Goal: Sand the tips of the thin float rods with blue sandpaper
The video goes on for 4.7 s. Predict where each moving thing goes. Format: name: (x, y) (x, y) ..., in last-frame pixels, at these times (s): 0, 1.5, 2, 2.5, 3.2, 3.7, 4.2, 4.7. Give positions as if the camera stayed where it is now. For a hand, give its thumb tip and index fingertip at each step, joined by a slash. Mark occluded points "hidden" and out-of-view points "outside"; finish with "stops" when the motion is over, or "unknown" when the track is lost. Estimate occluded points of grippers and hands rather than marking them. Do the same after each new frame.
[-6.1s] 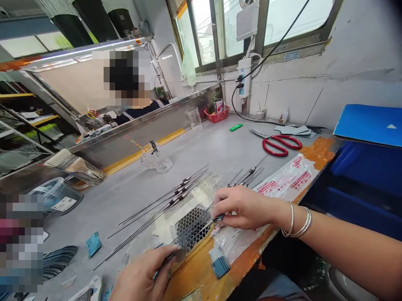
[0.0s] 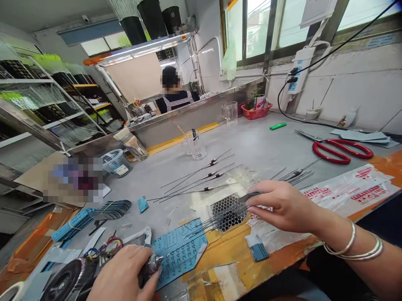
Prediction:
thin float rod with black and silver body: (242, 208) (244, 211) (252, 208) (259, 206) stops
small folded blue-grey sandpaper: hidden hidden (230, 197) (244, 202) stops
small blue sandpaper piece: (259, 252) (259, 252) (262, 221) (271, 188) stops
right hand: (251, 207)/(249, 209) (255, 223)/(249, 217) (270, 234)/(266, 237) (278, 198)/(280, 201) (273, 203)/(270, 205) stops

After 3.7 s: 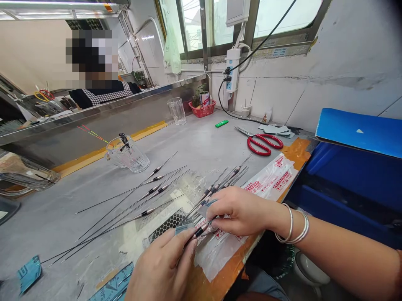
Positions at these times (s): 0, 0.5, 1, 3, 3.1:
right hand: (214, 221)/(212, 225) (214, 222)/(212, 226) (215, 223)/(212, 225) outside outside

